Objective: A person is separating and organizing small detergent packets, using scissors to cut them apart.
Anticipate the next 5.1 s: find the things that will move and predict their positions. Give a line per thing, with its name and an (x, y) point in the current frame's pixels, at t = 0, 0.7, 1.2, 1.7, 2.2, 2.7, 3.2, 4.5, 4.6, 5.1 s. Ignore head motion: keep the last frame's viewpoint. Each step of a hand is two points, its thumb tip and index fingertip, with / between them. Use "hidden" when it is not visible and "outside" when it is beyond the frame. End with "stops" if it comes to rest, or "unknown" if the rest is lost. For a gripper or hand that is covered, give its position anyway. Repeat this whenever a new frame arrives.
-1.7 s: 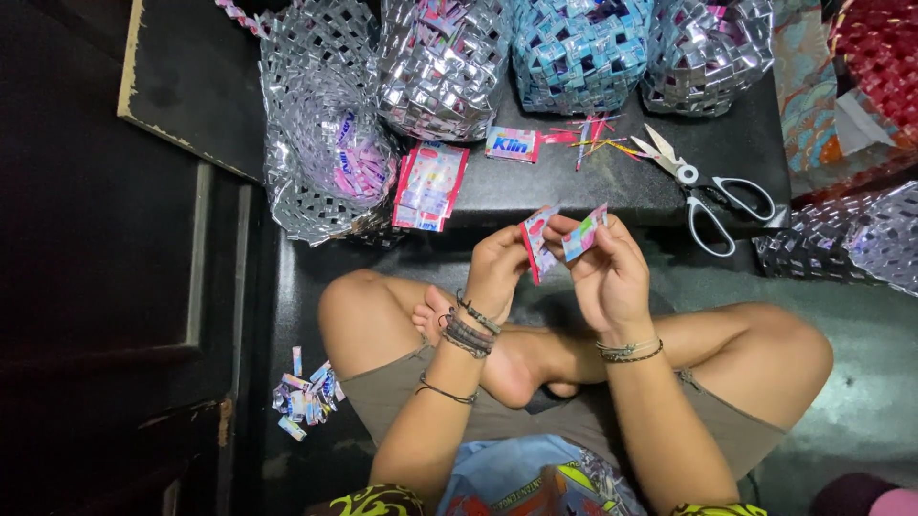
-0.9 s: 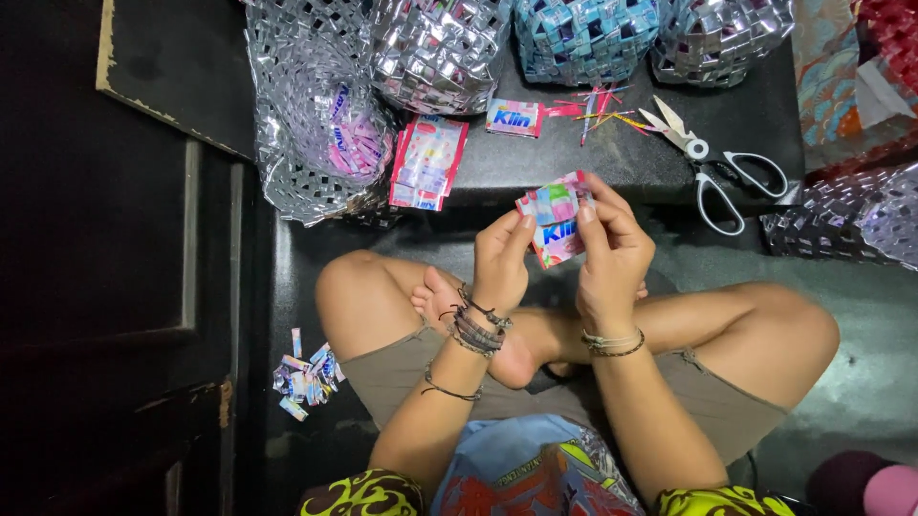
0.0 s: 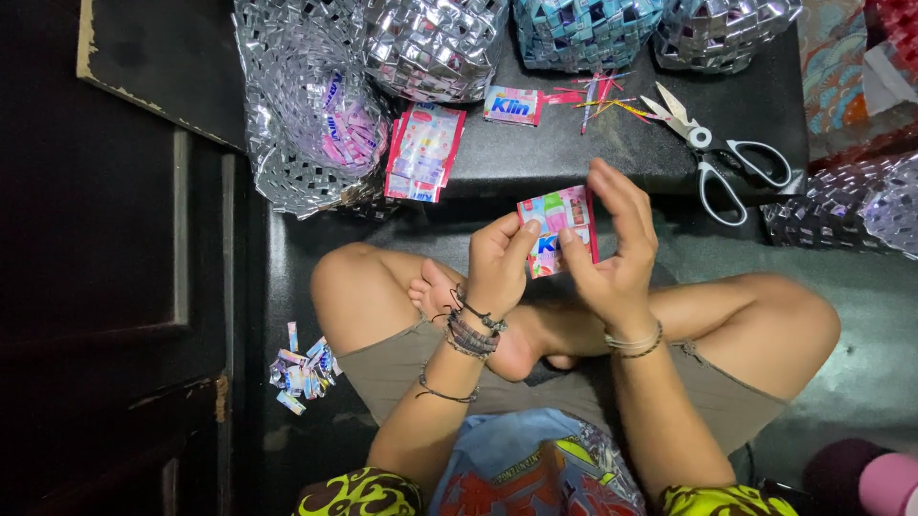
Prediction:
black and white scissors: (703, 142) (703, 142) (703, 142) (703, 142) (703, 142) (703, 142) (703, 142) (626, 265) (609, 272) (590, 252)
pink detergent sachet: (558, 241) (565, 247) (565, 248) (566, 246) (548, 223) (585, 261) (562, 237) (543, 167) (540, 165) (551, 177)
small pastel sachet cutout: (555, 214) (560, 221) (563, 222) (562, 221) (539, 199) (560, 262) (535, 240) (514, 183) (512, 181) (522, 195)
left hand: (533, 224)/(549, 231) (555, 247)/(558, 223) (552, 247)/(558, 225) (550, 250)/(554, 225) (540, 242)/(530, 206) (548, 254)/(552, 229) (530, 241)/(536, 233) (516, 182)/(515, 184) (513, 183)/(511, 185) (522, 193)/(522, 198)
right hand: (557, 226)/(588, 173) (575, 234)/(584, 195) (585, 234)/(594, 182) (608, 222)/(611, 172) (586, 231)/(602, 176) (609, 234)/(603, 166) (664, 180)/(667, 134) (626, 318)/(633, 253) (607, 319)/(611, 261) (591, 298)/(595, 245)

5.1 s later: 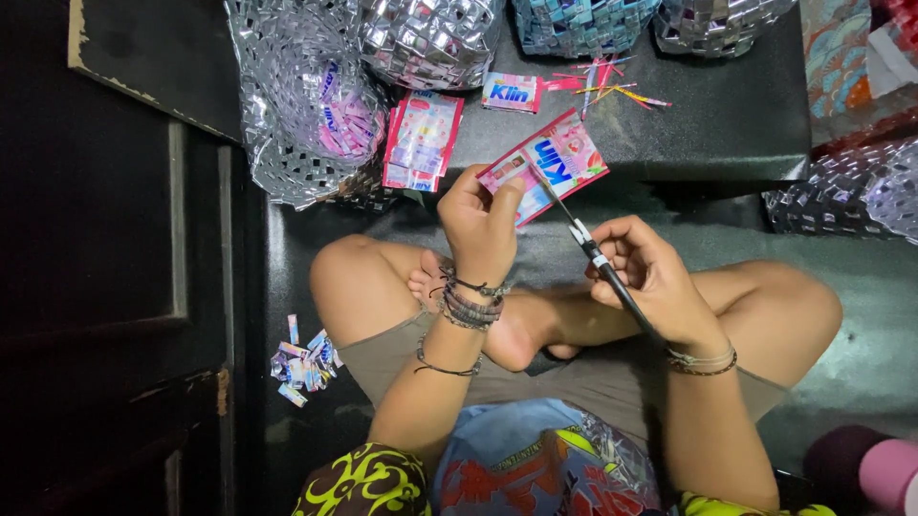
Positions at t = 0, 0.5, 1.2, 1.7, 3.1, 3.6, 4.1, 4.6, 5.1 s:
pink detergent sachet: (546, 166) (552, 165) (553, 167) (553, 167) (564, 163) (565, 154) (564, 163) (554, 166) (520, 150)
small pastel sachet cutout: (518, 185) (523, 185) (521, 186) (520, 186) (523, 177) (527, 178) (526, 190) (519, 186) (481, 157)
left hand: (517, 184)/(518, 188) (521, 180)/(521, 187) (524, 182)/(525, 184) (524, 183)/(524, 185) (567, 199)/(519, 133) (560, 197)/(530, 146) (540, 187)/(533, 164) (528, 182)/(525, 167) (473, 156)/(477, 145)
right hand: (589, 289)/(592, 235) (594, 288)/(596, 236) (597, 288)/(597, 239) (595, 288)/(596, 237) (608, 275)/(600, 243) (604, 269)/(597, 239) stops

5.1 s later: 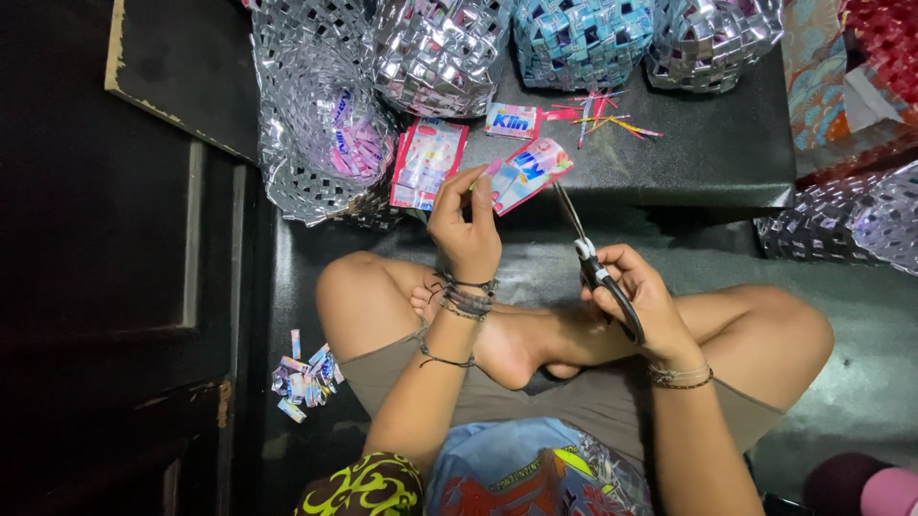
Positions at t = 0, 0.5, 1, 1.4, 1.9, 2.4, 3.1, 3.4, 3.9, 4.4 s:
black and white scissors: (590, 255) (688, 196) (707, 186) (713, 180) (676, 173) (594, 276) (598, 256) stops
pink detergent sachet: (526, 173) (599, 219) (611, 190) (616, 180) (588, 182) (555, 158) (575, 183) (567, 191) (564, 196) (568, 199)
small pastel sachet cutout: (496, 175) (561, 220) (526, 166) (514, 156) stops
left hand: (482, 179)/(486, 169) (569, 213)/(572, 204) (519, 162)/(517, 156) (502, 164)/(519, 117) (557, 195)/(552, 210) (527, 177)/(526, 202) (549, 202)/(545, 226) (535, 203)/(540, 220) (535, 191)/(539, 208) (540, 194)/(542, 211)
right hand: (598, 288)/(592, 260) (628, 219)/(658, 200) (639, 197)/(675, 189) (645, 194)/(681, 175) (615, 193)/(656, 175) (586, 321)/(588, 275) (591, 296)/(586, 258) (587, 299)/(588, 261) stops

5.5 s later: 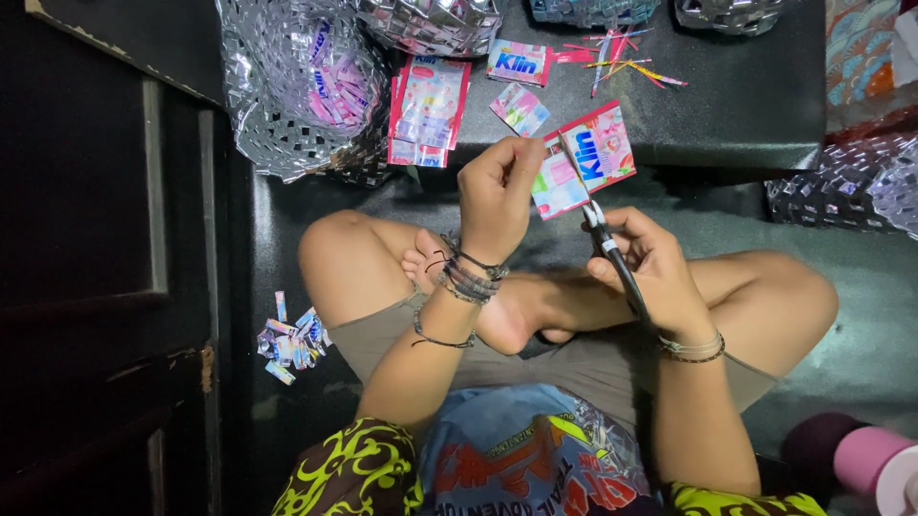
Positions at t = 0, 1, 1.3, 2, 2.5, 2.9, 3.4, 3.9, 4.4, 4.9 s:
black and white scissors: (598, 222) (622, 168) (634, 163) (673, 129) (656, 153) (629, 157) (629, 183) (639, 196) (633, 176) (729, 121)
pink detergent sachet: (579, 161) (610, 111) (584, 121) (582, 159) (573, 169) (559, 176) (563, 211) (547, 211) (553, 211) (519, 195)
left hand: (536, 136)/(543, 176) (582, 97)/(585, 110) (580, 88)/(583, 98) (576, 151)/(569, 178) (564, 162)/(562, 199) (560, 166)/(556, 197) (585, 215)/(562, 221) (543, 188)/(532, 246) (553, 205)/(550, 212) (511, 197)/(517, 193)
right hand: (591, 264)/(593, 230) (606, 203)/(612, 180) (613, 201)/(622, 177) (602, 161)/(640, 137) (587, 185)/(629, 156) (567, 196)/(603, 160) (571, 216)/(611, 184) (574, 218)/(622, 183) (579, 210)/(617, 177) (712, 174)/(748, 132)

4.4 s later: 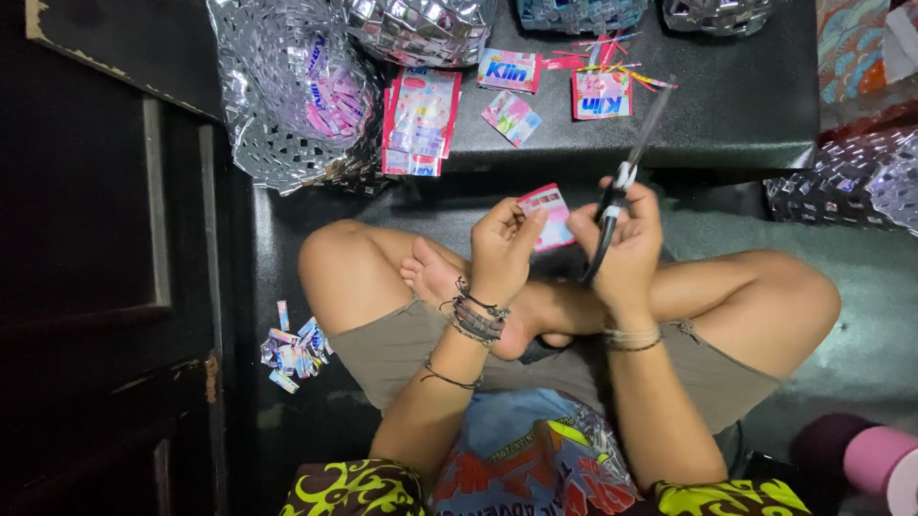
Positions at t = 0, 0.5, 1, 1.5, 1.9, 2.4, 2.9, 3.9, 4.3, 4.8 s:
black and white scissors: (622, 182) (718, 126) (701, 114) (701, 114) (701, 114) (701, 114) (701, 114) (701, 114) (706, 112) (697, 123)
pink detergent sachet: (545, 218) (512, 202) (543, 212) (534, 227) (537, 217) (528, 225) (537, 219) (525, 205) (514, 185) (519, 198)
left hand: (545, 212)/(543, 218) (504, 204)/(510, 200) (537, 205)/(536, 231) (536, 205)/(534, 234) (548, 222)/(541, 220) (523, 206)/(512, 246) (478, 203)/(518, 220) (526, 196)/(548, 192) (519, 185)/(532, 167) (530, 193)/(540, 183)
right hand: (572, 216)/(608, 182) (704, 177)/(739, 135) (557, 232)/(561, 212) (547, 219)/(552, 262) (543, 219)/(552, 242) (534, 233)/(545, 213) (529, 245)/(527, 253) (539, 245)/(541, 213) (724, 168)/(740, 131) (705, 178)/(738, 128)

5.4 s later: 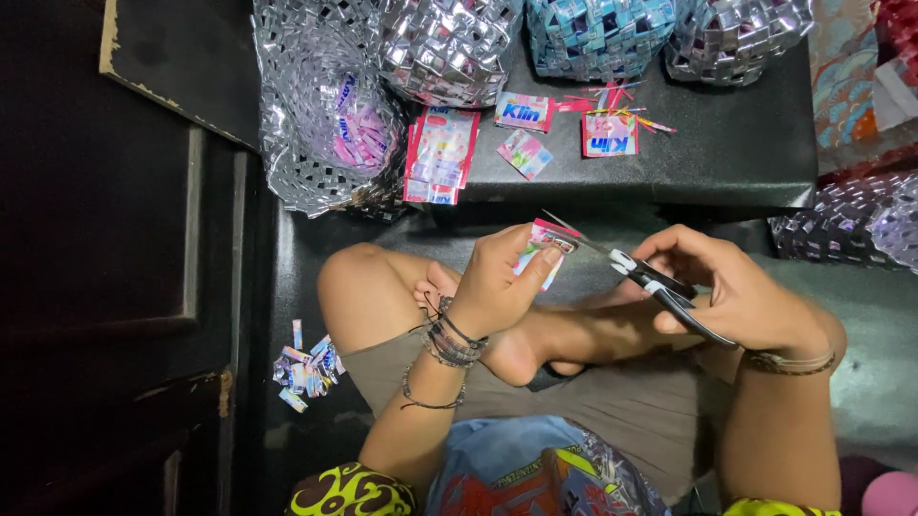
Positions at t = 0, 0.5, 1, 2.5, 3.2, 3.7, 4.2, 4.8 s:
black and white scissors: (634, 269) (627, 270) (628, 270) (697, 161) (725, 144) stops
pink detergent sachet: (546, 252) (554, 261) (553, 262) (553, 181) (569, 230) (555, 239) (541, 236) (530, 224)
left hand: (551, 257)/(564, 244) (559, 264)/(560, 262) (559, 264)/(563, 259) (561, 186)/(556, 187) (559, 235)/(583, 225) (556, 265)/(573, 251) (542, 243)/(566, 228) (540, 229)/(551, 217)
right hand: (659, 330)/(640, 264) (656, 331)/(634, 265) (656, 331)/(636, 267) (686, 213)/(718, 165) (594, 237)/(591, 212) (591, 249)/(558, 232) (569, 289)/(542, 254) (731, 197)/(755, 159)

